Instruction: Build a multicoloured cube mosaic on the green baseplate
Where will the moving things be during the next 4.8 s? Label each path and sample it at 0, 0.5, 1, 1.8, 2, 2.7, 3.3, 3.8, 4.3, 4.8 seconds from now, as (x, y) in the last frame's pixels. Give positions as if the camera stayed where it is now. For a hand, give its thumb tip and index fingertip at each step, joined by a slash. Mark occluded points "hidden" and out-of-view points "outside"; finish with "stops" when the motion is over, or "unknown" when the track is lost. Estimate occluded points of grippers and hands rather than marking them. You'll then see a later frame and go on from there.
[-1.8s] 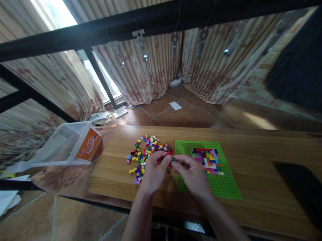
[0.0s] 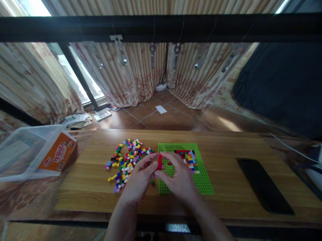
red strip of cubes: (160, 162) (181, 163) (201, 162) (198, 161) (198, 161) (198, 162) (202, 162) (202, 160) stops
left hand: (161, 163)/(160, 156) (178, 166)/(177, 167) (180, 165)/(180, 163) stops
right hand: (158, 171)/(158, 155) (177, 168)/(180, 157) (197, 170)/(195, 157) (199, 163)/(197, 154) (199, 163)/(198, 155) (197, 172)/(191, 157) (199, 172)/(195, 158) (198, 169)/(193, 156) stops

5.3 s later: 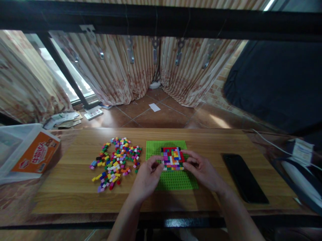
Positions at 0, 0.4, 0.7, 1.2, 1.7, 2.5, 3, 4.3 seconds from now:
left hand: (164, 165)/(166, 160) (165, 165)/(167, 161) (164, 165)/(167, 161) (163, 167)/(165, 162) (163, 166)/(164, 156) (132, 164)/(135, 164) (135, 166)/(137, 167) (182, 157)/(184, 162)
right hand: (183, 164)/(179, 153) (182, 164)/(179, 153) (181, 165)/(180, 154) (182, 165)/(179, 154) (186, 158)/(182, 150) (192, 152)/(188, 150) (187, 152)/(185, 151) (189, 155)/(184, 153)

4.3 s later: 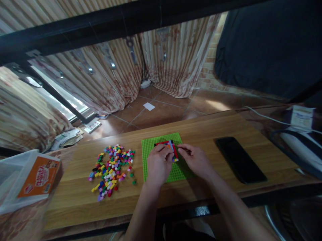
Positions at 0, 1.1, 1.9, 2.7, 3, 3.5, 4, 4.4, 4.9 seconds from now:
small green cube: (132, 175) (132, 175) (132, 175) (132, 175) (132, 176) (132, 177) (151, 166) (162, 159) hidden
left hand: (172, 153)/(175, 156) (170, 154)/(175, 154) (157, 153)/(153, 145) (159, 158)/(157, 149) (133, 171)/(138, 170) (129, 180)/(135, 181) (150, 168)/(154, 168) (161, 161)/(165, 159) (164, 160)/(166, 160)
right hand: (179, 149)/(175, 148) (175, 152)/(170, 150) (174, 146)/(171, 148) (174, 150)/(176, 148) (174, 150)/(176, 148) (174, 150)/(176, 149) (173, 151)/(171, 154) (171, 152)/(167, 153) (169, 153)/(167, 154)

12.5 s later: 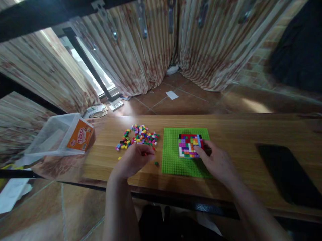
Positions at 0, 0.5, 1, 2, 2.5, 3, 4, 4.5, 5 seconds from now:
left hand: (154, 156)/(155, 158) (155, 162)/(158, 165) (190, 150)/(194, 150) (187, 149)/(191, 142) (187, 148)/(189, 139) (186, 149)/(188, 138) (152, 148)/(154, 147) (151, 149)/(155, 152) (181, 151)/(183, 149)
right hand: (195, 146)/(198, 142) (195, 145)/(197, 144) (202, 140)/(194, 144) (193, 144)/(194, 142) (193, 145)/(194, 143) (195, 144)/(193, 144) (193, 143)/(197, 147) (192, 143)/(197, 147) (201, 138)/(195, 148)

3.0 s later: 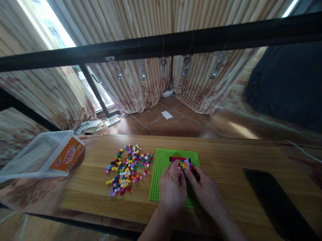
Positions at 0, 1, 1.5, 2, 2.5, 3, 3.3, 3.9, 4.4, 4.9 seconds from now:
left hand: (179, 174)/(180, 162) (145, 171)/(146, 170) (144, 173)/(148, 176) (174, 176)/(176, 174) (188, 180)/(188, 181) (191, 177)/(191, 178) (189, 177)/(191, 176) (187, 177)/(191, 172) (188, 178)/(192, 177) (188, 179)/(190, 173)
right hand: (187, 168)/(186, 168) (185, 168)/(190, 171) (185, 168)/(190, 171) (192, 163)/(188, 173) (193, 164)/(188, 172) (195, 165)/(189, 175) (195, 165)/(191, 177) (189, 169)/(187, 167) (189, 171)/(190, 168) (194, 169)/(188, 170)

